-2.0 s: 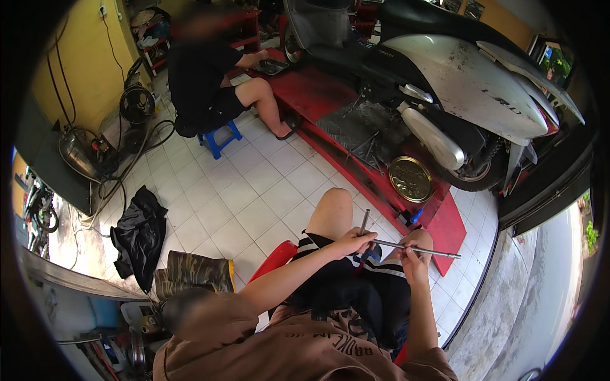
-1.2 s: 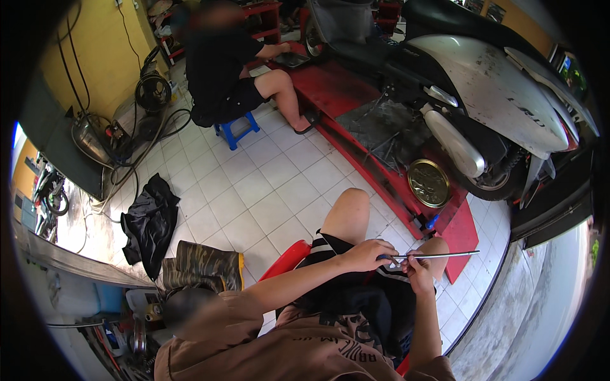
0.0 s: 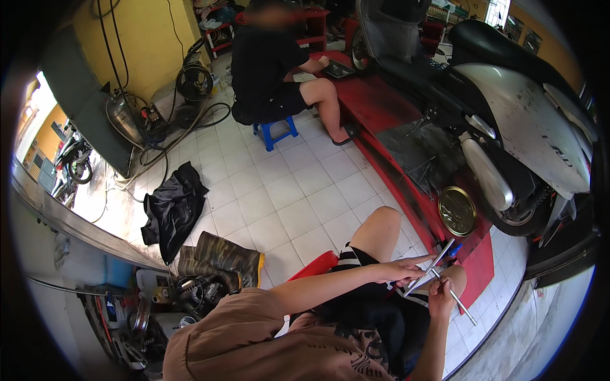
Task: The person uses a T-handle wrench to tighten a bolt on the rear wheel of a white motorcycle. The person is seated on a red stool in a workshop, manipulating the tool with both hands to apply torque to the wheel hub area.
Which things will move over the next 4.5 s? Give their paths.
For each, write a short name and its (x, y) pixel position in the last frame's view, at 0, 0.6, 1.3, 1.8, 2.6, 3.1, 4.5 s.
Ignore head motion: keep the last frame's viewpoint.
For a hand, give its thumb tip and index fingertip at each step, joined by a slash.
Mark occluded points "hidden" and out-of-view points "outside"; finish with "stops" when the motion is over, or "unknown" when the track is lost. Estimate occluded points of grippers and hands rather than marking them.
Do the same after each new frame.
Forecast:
metal T-handle wrench: (450, 292) (453, 291) (451, 293) (449, 296) (443, 294) (453, 295) (446, 255)
left hand: (424, 275)/(432, 258) (418, 288)/(428, 284) (422, 276)/(426, 274) (421, 277)/(420, 282) (416, 261)/(424, 261) (415, 275)/(419, 281) (403, 280)/(408, 278)
right hand: (450, 281)/(444, 280) (452, 283)/(449, 282) (445, 280)/(443, 282) (447, 279)/(442, 284) (442, 279)/(431, 282) (453, 278)/(444, 285) (443, 253)/(433, 257)

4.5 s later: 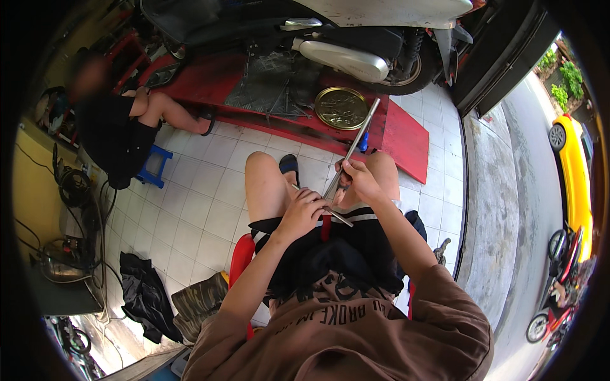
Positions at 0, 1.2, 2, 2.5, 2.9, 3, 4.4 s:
metal T-handle wrench: (347, 160) (351, 181) (354, 175) (355, 175) (357, 174) (358, 174) (358, 169)
left hand: (324, 211)/(328, 206) (338, 218)/(341, 211) (337, 213)/(342, 206) (333, 217)/(338, 212) (331, 213)/(339, 201) (330, 213)/(336, 202) (321, 202)/(322, 195)
right hand: (343, 160)/(336, 170) (357, 165)/(353, 176) (359, 168)/(355, 171) (358, 164)/(351, 174) (364, 158)/(355, 172) (364, 157)/(356, 171) (353, 170)/(351, 178)

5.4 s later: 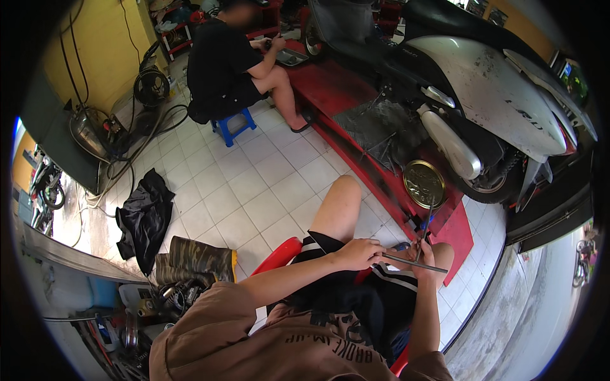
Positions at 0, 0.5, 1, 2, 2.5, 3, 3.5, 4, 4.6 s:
metal T-handle wrench: (422, 240) (423, 240) (419, 244) (424, 241) (421, 240) (429, 248) (435, 255) (445, 232) (438, 195)
left hand: (378, 258)/(382, 252) (379, 264)/(379, 259) (382, 248)/(382, 242) (376, 278)/(393, 262) (390, 270)/(396, 239) (389, 259)/(398, 230) (384, 256)/(393, 240) (407, 223)/(411, 224) (403, 196)/(414, 178)
right hand: (425, 239)/(415, 241) (427, 241)/(415, 241) (417, 244)/(408, 248) (421, 246)/(416, 246) (410, 246)/(407, 242) (417, 245)/(415, 242) (434, 246)/(425, 244) (432, 220)/(436, 227) (436, 179)/(434, 189)

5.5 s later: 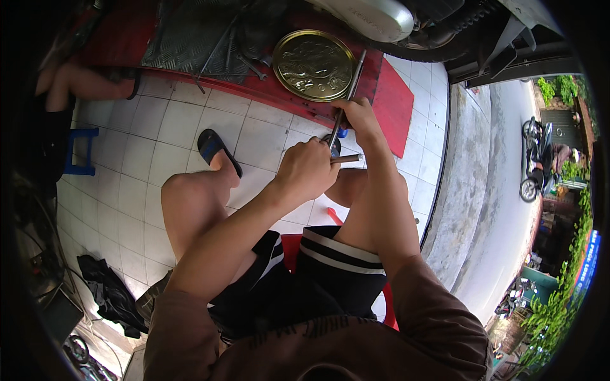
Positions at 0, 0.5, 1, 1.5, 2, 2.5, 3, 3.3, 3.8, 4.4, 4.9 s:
metal T-handle wrench: (344, 110) (360, 102) (363, 103) (361, 105) (361, 102) (356, 100) (350, 94) (344, 93) (367, 100) (353, 97) (357, 99)
left hand: (333, 160)/(319, 159) (353, 148)/(340, 151) (351, 154)/(344, 152) (349, 155)/(343, 152) (348, 152)/(344, 150) (351, 139)/(342, 154) (329, 103)/(344, 113) (282, 93)/(281, 93) (317, 122)/(300, 119) (320, 152)/(301, 114) (328, 161)/(308, 119)
right hand: (333, 102)/(333, 112) (352, 93)/(349, 103) (355, 98)/(352, 108) (355, 96)/(353, 106) (355, 96)/(352, 103) (352, 91)/(349, 104) (347, 89)/(342, 98) (336, 90)/(335, 100) (354, 104)/(344, 111) (338, 95)/(333, 109) (347, 90)/(341, 101)

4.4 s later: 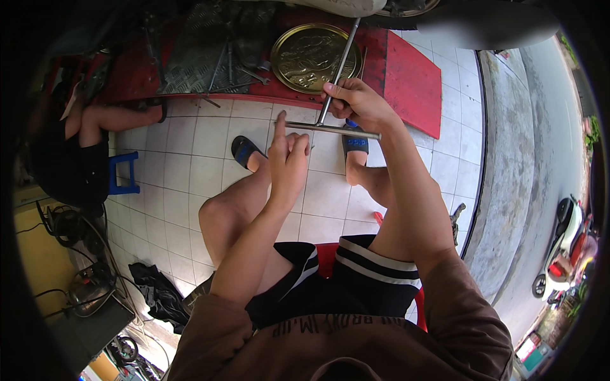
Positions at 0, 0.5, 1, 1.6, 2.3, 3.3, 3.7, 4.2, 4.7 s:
metal T-handle wrench: (335, 81) (337, 81) (338, 78) (339, 80) (337, 80) (308, 79) (300, 159) (300, 159) (301, 141)
left hand: (317, 144)/(294, 110) (328, 151)/(299, 113) (339, 143)/(342, 136) (317, 131)/(313, 114) (347, 159)/(340, 122) (311, 90)/(305, 83) (297, 86)/(300, 82) (301, 153)/(301, 157) (299, 159)/(298, 164)
right hand: (323, 82)/(324, 98) (332, 75)/(330, 88) (338, 69)/(334, 81) (337, 72)/(332, 81) (328, 81)/(329, 94) (338, 74)/(333, 76) (348, 64)/(338, 67) (373, 54)/(366, 60) (373, 68)/(365, 75)

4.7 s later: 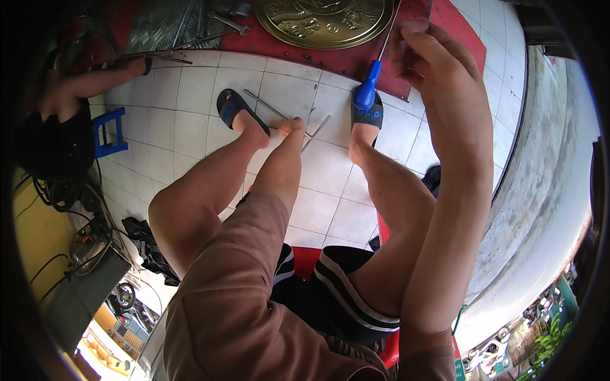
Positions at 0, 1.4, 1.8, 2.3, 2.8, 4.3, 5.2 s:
left hand: (292, 120)/(291, 124) (377, 133)/(367, 131) (380, 130)/(371, 127) (361, 166)/(358, 141) (291, 121)/(316, 113) (349, 228)/(348, 157) (336, 201)/(320, 127)
right hand: (409, 26)/(391, 35) (357, 15)/(357, 35) (354, 10)/(355, 30) (356, 4)/(357, 25) (286, 68)/(293, 84) (332, 18)/(327, 43) (344, 14)/(338, 38)

